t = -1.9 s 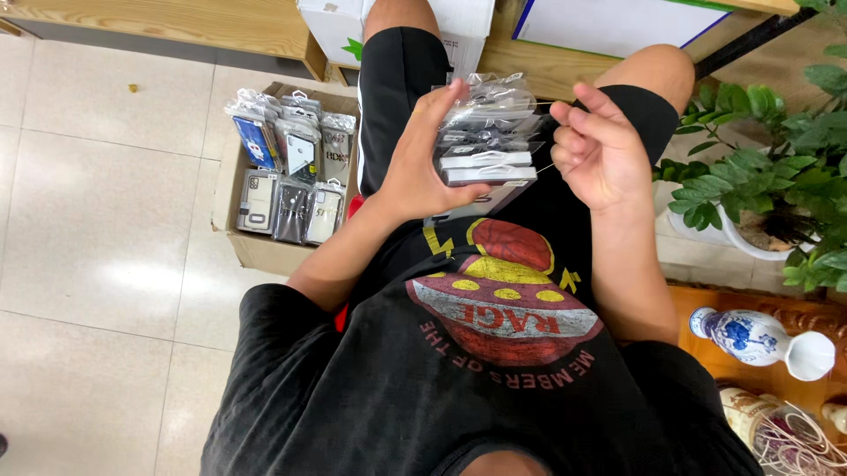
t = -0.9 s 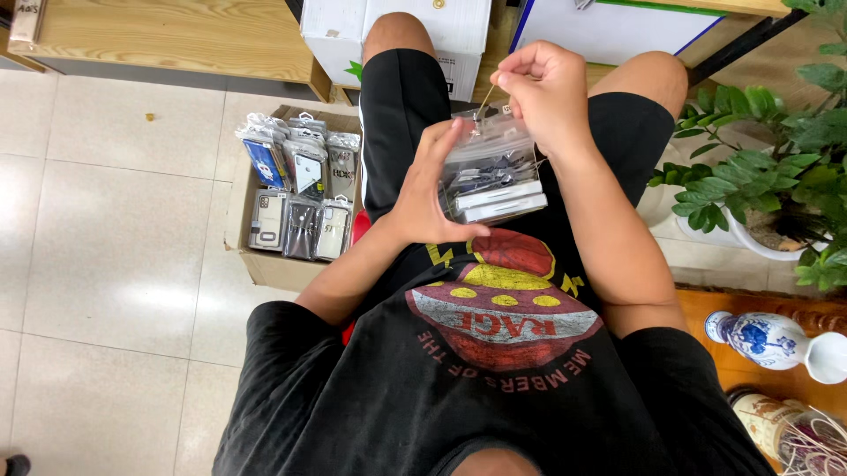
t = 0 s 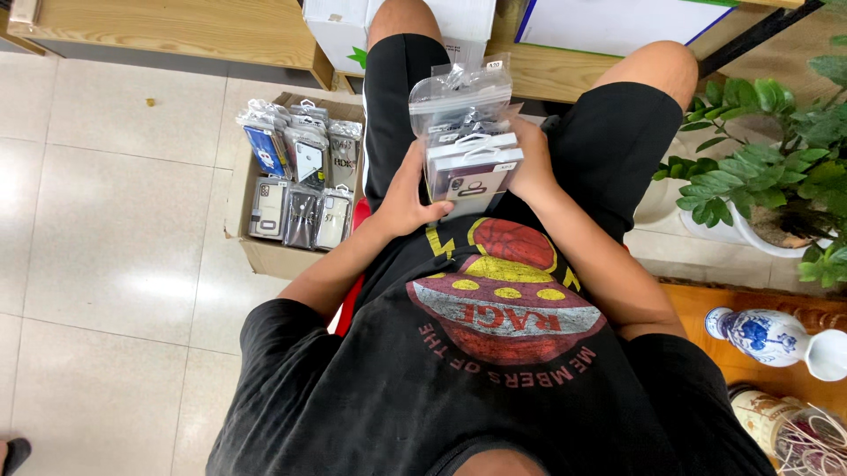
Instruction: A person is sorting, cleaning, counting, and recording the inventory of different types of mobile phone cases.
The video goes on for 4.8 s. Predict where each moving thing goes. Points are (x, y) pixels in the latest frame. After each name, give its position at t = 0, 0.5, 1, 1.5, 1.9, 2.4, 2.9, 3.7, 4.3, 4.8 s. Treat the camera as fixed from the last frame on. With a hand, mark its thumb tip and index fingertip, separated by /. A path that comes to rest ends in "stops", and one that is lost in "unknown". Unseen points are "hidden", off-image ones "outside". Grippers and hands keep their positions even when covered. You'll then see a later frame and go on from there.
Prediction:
bundle of packaged phone cases: (468, 145) (475, 147) (476, 91) outside outside outside outside stops
thin yellow rubber band: hidden hidden (478, 114) outside outside outside outside hidden hidden hidden
left hand: (460, 206)/(428, 122) (469, 210)/(441, 123) (458, 94)/(453, 53) outside outside outside outside outside outside outside
right hand: (494, 103)/(492, 115) (491, 126)/(482, 129) (528, 92)/(477, 82) outside outside outside outside outside outside outside

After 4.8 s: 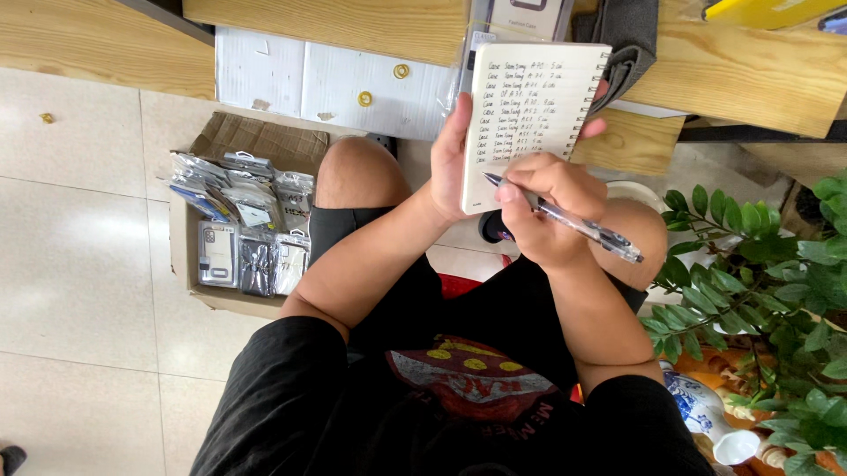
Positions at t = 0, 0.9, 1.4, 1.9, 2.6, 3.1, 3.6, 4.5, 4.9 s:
clear ballpoint pen: (564, 217) (543, 228) (547, 229) (553, 228) (559, 224) stops
left hand: (456, 93)/(568, 74) (468, 113)/(570, 83) (465, 111)/(566, 83) (468, 113)/(565, 85) (459, 114)/(563, 84) stops
right hand: (504, 185)/(514, 185) (498, 188)/(501, 189) (500, 186)/(502, 189) (505, 186)/(507, 191) (512, 182)/(515, 190) (513, 180)/(520, 192) (513, 178)/(521, 191) (518, 178)/(525, 191) (520, 175)/(526, 190)

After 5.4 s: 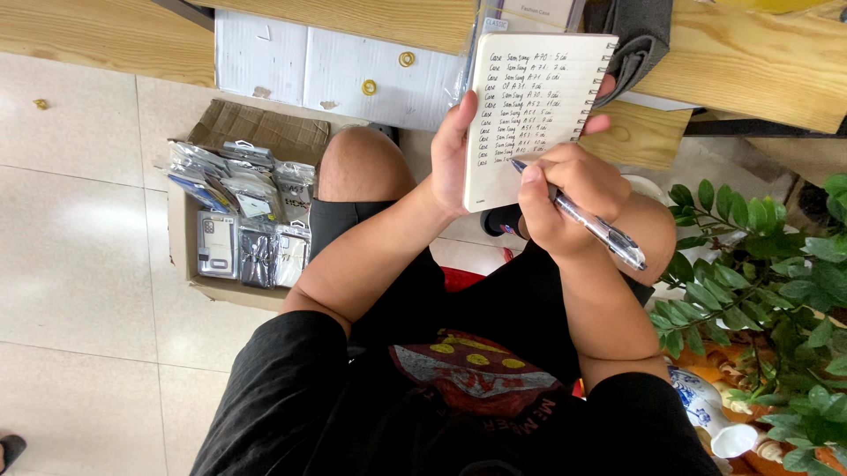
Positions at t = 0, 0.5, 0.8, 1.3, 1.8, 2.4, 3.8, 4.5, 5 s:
small spiral notebook: (536, 119) (535, 119) (535, 118) (534, 118) (529, 115) (530, 116) (509, 130) (505, 113) (518, 115)
clear ballpoint pen: (580, 214) (579, 215) (579, 217) (584, 213) (581, 210) (588, 211) (601, 169) (568, 205) (580, 207)
left hand: (472, 98)/(558, 78) (469, 97)/(573, 69) (469, 96)/(574, 70) (466, 95)/(569, 68) (460, 93)/(568, 64) (461, 94)/(567, 64) (465, 90)/(535, 104) (445, 84)/(546, 52) (453, 91)/(521, 85)
right hand: (533, 164)/(541, 183) (534, 165)/(542, 181) (530, 166)/(541, 183) (537, 164)/(545, 180) (535, 163)/(542, 174) (539, 163)/(547, 179) (548, 139)/(552, 160) (521, 164)/(530, 173) (528, 159)/(542, 180)

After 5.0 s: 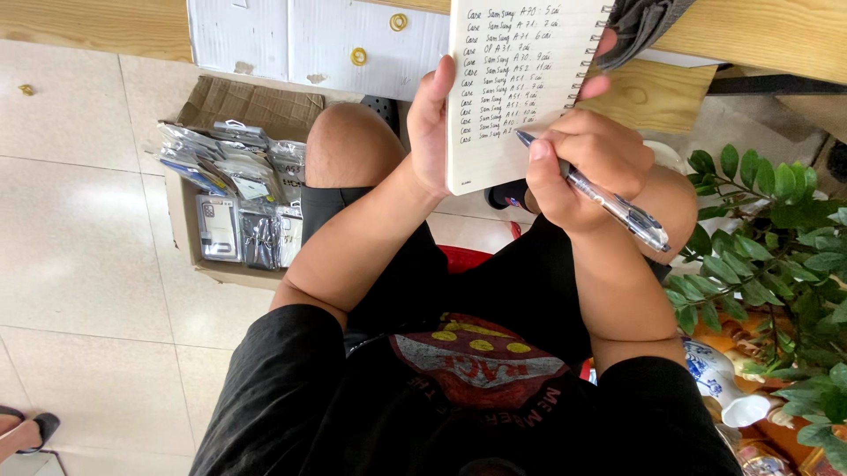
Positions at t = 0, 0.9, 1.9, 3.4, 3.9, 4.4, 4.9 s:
bundle of packaged phone cases: outside outside outside outside outside (506, 70) (540, 120)
small spiral notebook: (521, 86) (518, 83) (515, 86) outside outside stops
clear ballpoint pen: (593, 189) (594, 188) (607, 185) (631, 63) (590, 40) (558, 117) (652, 178)
thin yellow rubber band: hidden hidden hidden outside outside (492, 60) (497, 159)
left hand: (447, 59)/(525, 48) (440, 60)/(569, 18) (439, 63)/(565, 20) outside outside (466, 36)/(492, 37) (429, 88)/(469, 81)
right hand: (534, 136)/(550, 158) (541, 136)/(551, 154) (547, 137)/(555, 155) (621, 18)/outside (563, 11)/outside (516, 109)/(571, 48) (630, 112)/(649, 92)

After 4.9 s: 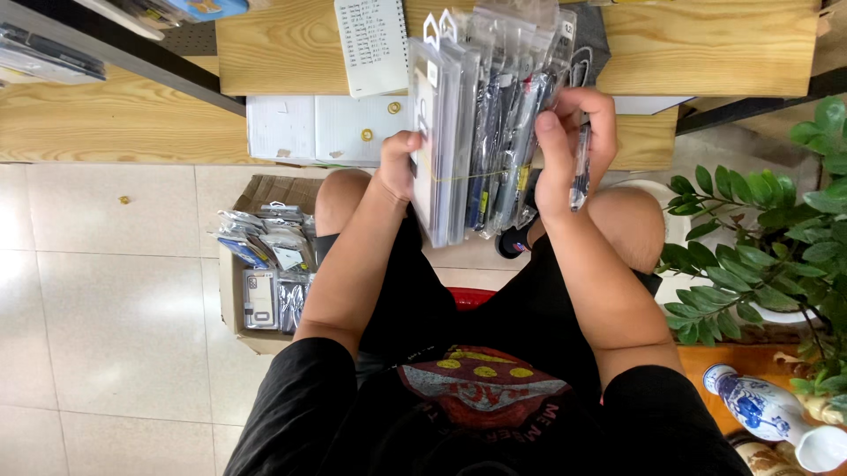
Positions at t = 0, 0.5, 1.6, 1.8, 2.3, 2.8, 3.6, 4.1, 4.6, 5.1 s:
bundle of packaged phone cases: (487, 132) (501, 127) (497, 135) (500, 136) (501, 135) (505, 134) (510, 131) (511, 132) (513, 126) (505, 111)
clear ballpoint pen: (581, 161) (604, 142) (604, 152) (601, 148) (603, 150) (600, 149) (597, 144) (588, 145) (580, 144) (566, 126)
thin yellow rubber band: (470, 176) (482, 178) (477, 198) (478, 197) (479, 196) (483, 190) (482, 187) (478, 187) (477, 183) (482, 110)
left hand: (419, 142)/(451, 135) (422, 140)/(458, 123) (384, 186)/(418, 170) (380, 190)/(415, 173) (377, 194)/(413, 177) (427, 145)/(471, 123) (427, 152)/(461, 136) (427, 154)/(463, 137) (432, 150)/(471, 137) (447, 130)/(475, 125)
right hand: (547, 114)/(560, 101) (562, 121)/(595, 98) (542, 154)/(598, 109) (534, 149)/(591, 106) (538, 151)/(595, 108) (532, 146)/(592, 103) (527, 149)/(604, 79) (516, 152)/(619, 68) (507, 150)/(622, 63) (518, 118)/(624, 29)

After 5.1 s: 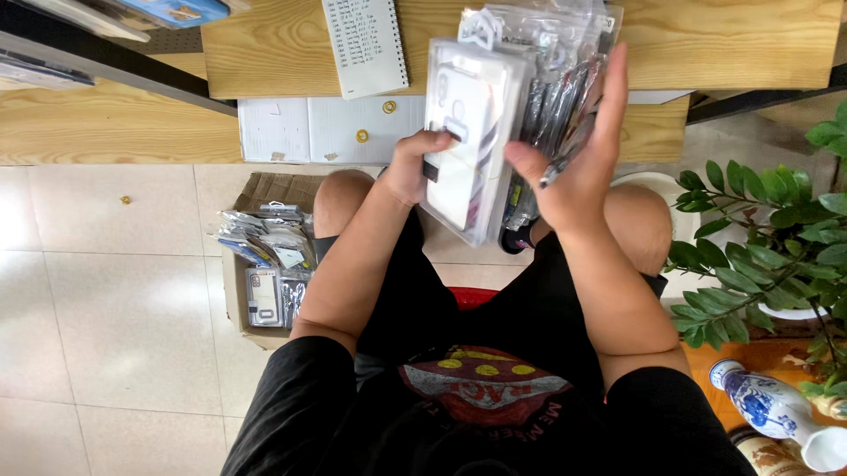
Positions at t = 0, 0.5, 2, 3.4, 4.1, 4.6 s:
bundle of packaged phone cases: (503, 130) (480, 62) (472, 26) stops
small spiral notebook: (365, 44) (365, 44) (351, 115) (440, 127) stops
clear ballpoint pen: (566, 153) (595, 122) (488, 142) (537, 213) (528, 210) (535, 213)
thin yellow rubber band: (478, 132) (482, 60) (471, 34) hidden hidden hidden
left hand: (444, 143)/(473, 137) (466, 49)/(451, 41) (348, 158)/(340, 144) (392, 135)/(478, 89) (401, 148)/(487, 96) (404, 147)/(491, 96)
right hand: (515, 145)/(630, 50) (558, 95)/(586, 65) (453, 128)/(463, 108) (487, 181)/(502, 181) (479, 174)/(494, 185) (485, 177)/(501, 190)

